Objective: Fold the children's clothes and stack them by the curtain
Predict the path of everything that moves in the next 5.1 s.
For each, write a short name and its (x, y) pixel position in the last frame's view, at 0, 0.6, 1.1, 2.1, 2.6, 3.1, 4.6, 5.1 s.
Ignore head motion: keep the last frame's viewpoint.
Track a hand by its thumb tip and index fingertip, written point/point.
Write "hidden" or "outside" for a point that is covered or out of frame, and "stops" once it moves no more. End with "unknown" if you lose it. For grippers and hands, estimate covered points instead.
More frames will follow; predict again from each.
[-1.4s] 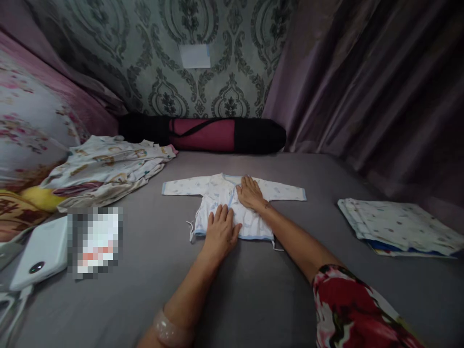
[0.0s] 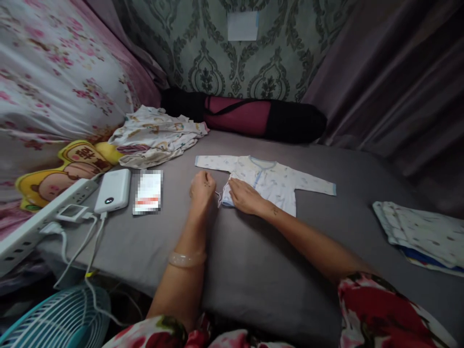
left hand: (210, 175)/(213, 180) (215, 196)/(215, 199) (181, 168)/(182, 167) (255, 204)/(255, 197) (254, 201)/(254, 198) (263, 210)/(265, 199) (282, 185)/(281, 184) (291, 182)/(292, 174)
right hand: (231, 189)/(229, 178) (229, 190)/(233, 177) (215, 206)/(222, 190) (264, 193)/(264, 183) (260, 219)/(258, 200) (279, 199)/(277, 188) (328, 183)/(327, 183) (328, 179)/(326, 180)

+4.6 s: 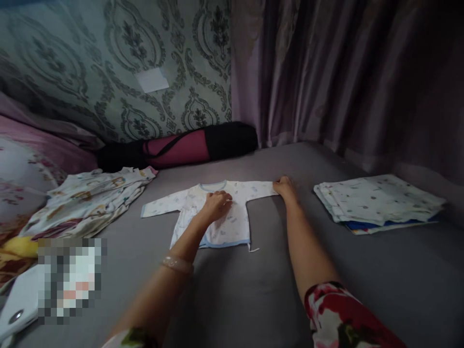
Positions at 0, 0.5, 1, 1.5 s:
left hand: (230, 203)/(232, 201) (241, 196)/(242, 187) (245, 197)/(242, 185) unknown
right hand: (275, 182)/(277, 182) (273, 179)/(273, 180) (266, 168)/(269, 165) (239, 171)/(241, 168)

